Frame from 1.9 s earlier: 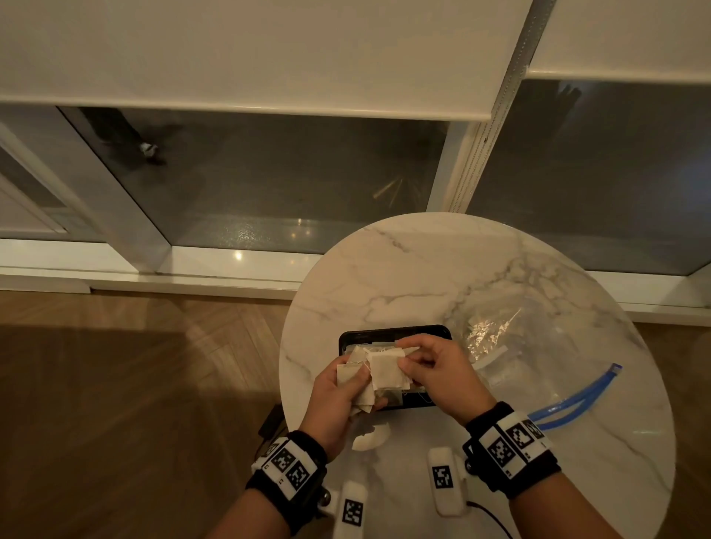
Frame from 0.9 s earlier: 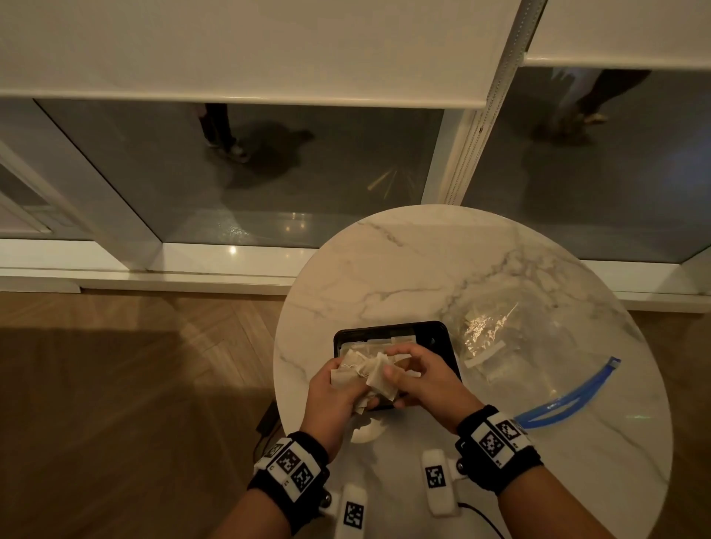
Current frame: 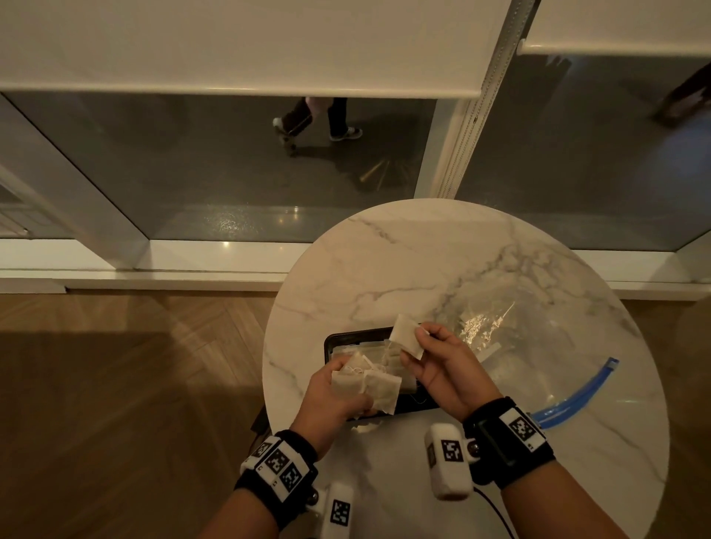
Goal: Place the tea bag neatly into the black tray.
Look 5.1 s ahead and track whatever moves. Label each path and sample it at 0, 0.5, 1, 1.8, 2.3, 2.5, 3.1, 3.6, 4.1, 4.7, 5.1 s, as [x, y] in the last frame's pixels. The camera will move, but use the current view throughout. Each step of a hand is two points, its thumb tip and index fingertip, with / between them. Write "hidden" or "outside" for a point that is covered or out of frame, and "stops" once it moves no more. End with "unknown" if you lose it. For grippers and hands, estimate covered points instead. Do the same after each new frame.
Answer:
bunch of white tea bags: [364, 383] [336, 380] [335, 383] [333, 383] [347, 376] [345, 380] [323, 386] stops
white tea bag: [408, 336] [417, 376] [402, 381] [399, 384] hidden hidden hidden hidden hidden hidden hidden
white tea bag: hidden hidden hidden hidden [376, 378] [384, 378] [422, 362] [403, 394] stops
left hand: [374, 404]/[368, 367] [341, 402]/[335, 372] [341, 404]/[334, 373] [341, 402]/[334, 372] [368, 395]/[356, 371] [364, 387]/[355, 369] [335, 388]/[327, 376] stops
right hand: [418, 333]/[420, 329] [430, 376]/[422, 362] [416, 383]/[405, 372] [410, 378]/[411, 360] [375, 378]/[374, 364] [388, 375]/[387, 365] [430, 362]/[429, 353] [415, 391]/[403, 384] [410, 390]/[408, 376] [410, 384]/[414, 367] [407, 372]/[413, 353]

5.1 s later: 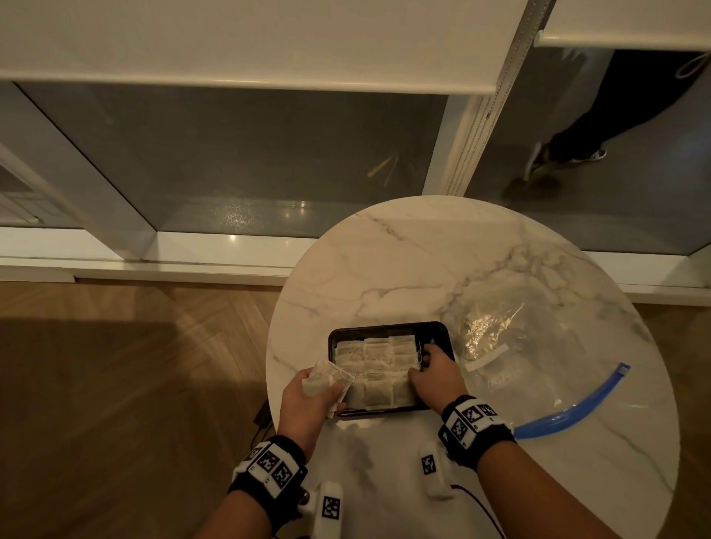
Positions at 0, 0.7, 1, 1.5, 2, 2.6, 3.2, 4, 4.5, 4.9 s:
bunch of white tea bags: [328, 381] [326, 378] [332, 377] [360, 365] [342, 362] [347, 410] [334, 409] stops
white tea bag: hidden hidden hidden [392, 360] [419, 374] [429, 354] [417, 354] stops
left hand: [340, 384]/[332, 372] [341, 383]/[332, 371] [349, 381]/[341, 368] [378, 371]/[375, 361] [355, 364]/[353, 359] [353, 417]/[351, 400] [339, 410]/[341, 404] stops
right hand: [412, 370]/[419, 352] [400, 361]/[406, 333] [405, 356]/[410, 330] [400, 366]/[397, 363] [430, 368]/[426, 359] [444, 341]/[436, 347] [432, 339]/[426, 339] [420, 349]/[412, 324] [418, 353]/[410, 326] [406, 350]/[407, 334]

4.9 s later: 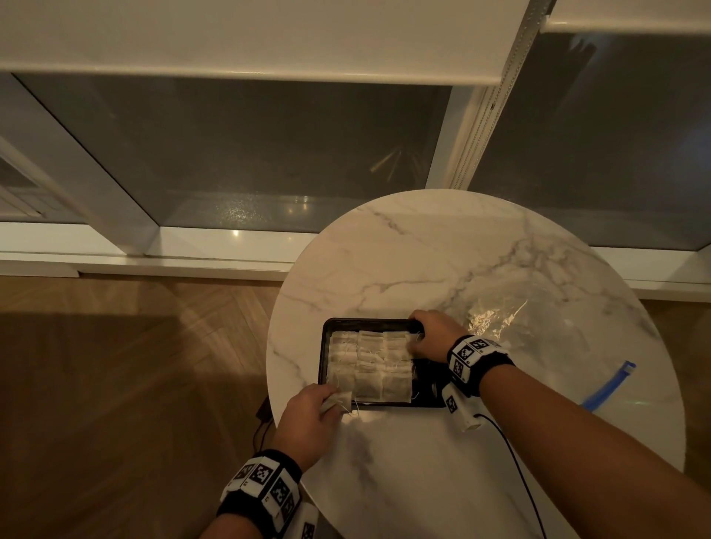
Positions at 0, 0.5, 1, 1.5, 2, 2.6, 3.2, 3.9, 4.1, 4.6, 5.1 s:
bunch of white tea bags: [338, 401] [337, 401] [338, 400] [338, 400] [337, 399] [363, 383] [353, 385] [331, 393] stops
white tea bag: hidden hidden hidden hidden hidden [383, 370] [398, 359] [426, 354] stops
left hand: [342, 400]/[344, 397] [341, 400]/[344, 396] [342, 400]/[345, 396] [344, 400]/[347, 398] [344, 399]/[345, 395] [375, 375]/[380, 367] [360, 378]/[365, 372] [336, 388]/[340, 385] stops
right hand: [407, 345]/[409, 328] [419, 338]/[417, 334] [418, 357]/[413, 329] [415, 351]/[415, 332] [426, 337]/[428, 313] [380, 381]/[381, 376] [412, 359]/[412, 360] [436, 345]/[430, 346] [435, 346]/[427, 346] [434, 342]/[421, 342] [432, 359]/[428, 311]

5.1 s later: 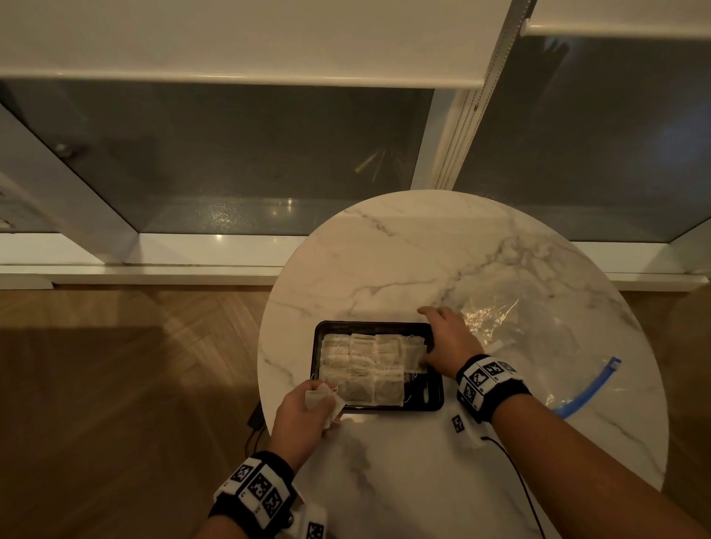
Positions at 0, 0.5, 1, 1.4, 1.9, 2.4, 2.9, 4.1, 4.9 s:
bunch of white tea bags: [325, 400] [326, 400] [325, 399] [325, 398] [349, 385] [356, 382] [337, 388] [331, 405] [331, 402]
white tea bag: hidden hidden hidden hidden hidden [387, 382] [409, 375] [414, 360] [415, 359]
left hand: [330, 397]/[333, 391] [330, 397]/[333, 390] [330, 396]/[332, 390] [330, 395]/[332, 388] [360, 377]/[354, 366] [371, 373]/[372, 366] [348, 382]/[355, 378] [338, 405]/[343, 395] [338, 401]/[340, 394]
right hand: [425, 361]/[419, 313] [424, 349]/[416, 331] [416, 358]/[410, 323] [415, 360]/[411, 317] [404, 375]/[405, 369] [395, 378]/[399, 380] [415, 370]/[415, 365] [425, 348]/[419, 345] [408, 376]/[415, 376]

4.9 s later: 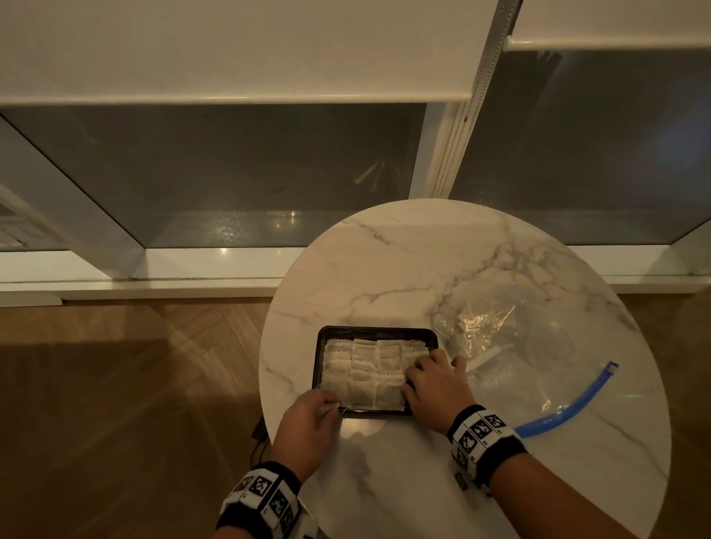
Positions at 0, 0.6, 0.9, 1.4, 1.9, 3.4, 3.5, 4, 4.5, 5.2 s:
bunch of white tea bags: [330, 409] [354, 382] [357, 385] [327, 392] [328, 401] hidden hidden hidden hidden hidden
white tea bag: hidden [369, 384] [373, 383] [418, 365] [414, 373] hidden hidden hidden hidden hidden
white tea bag: hidden hidden hidden hidden hidden [381, 390] [386, 391] [414, 373] [406, 377] [402, 378]
left hand: [337, 408]/[339, 400] [372, 375]/[365, 364] [357, 373]/[370, 369] [334, 385]/[341, 386] [334, 405]/[342, 399] [381, 399]/[380, 385] [381, 401]/[378, 389] [356, 410]/[356, 408] [354, 410]/[355, 407] [399, 415]/[405, 396]
right hand: [406, 382]/[413, 382] [373, 376]/[374, 363] [378, 381]/[379, 378] [427, 360]/[426, 360] [419, 360]/[412, 361] [384, 385]/[382, 379] [388, 386]/[389, 384] [419, 363]/[420, 364] [414, 369]/[413, 372] [413, 371]/[408, 362]

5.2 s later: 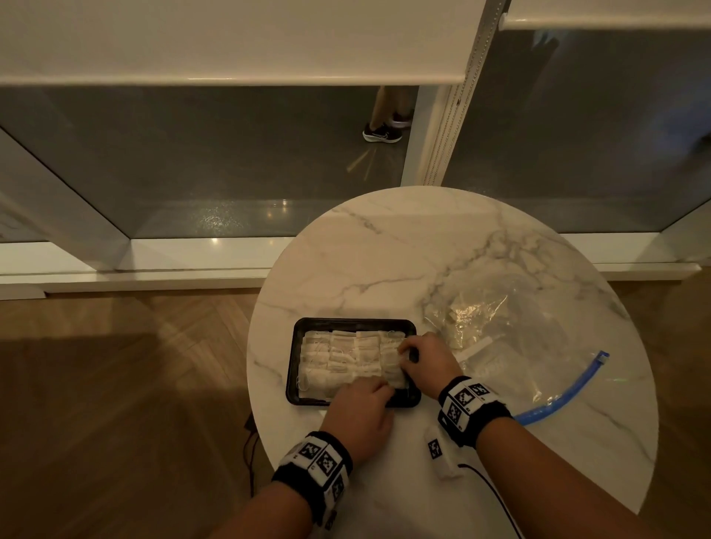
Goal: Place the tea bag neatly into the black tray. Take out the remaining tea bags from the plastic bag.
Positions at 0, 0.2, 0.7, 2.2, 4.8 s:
black plastic tray: [353, 362] [353, 362] [347, 363] [391, 374] [391, 374]
clear plastic bag with blue zipper: [509, 342] [509, 342] [509, 342] [542, 351] [589, 355]
left hand: [390, 407]/[395, 388] [401, 410]/[402, 387] [397, 413]/[400, 386] [533, 454]/[542, 436] [697, 450]/[698, 430]
right hand: [404, 362]/[399, 353] [409, 359]/[410, 335] [406, 361]/[406, 343] [590, 431]/[576, 414] unknown

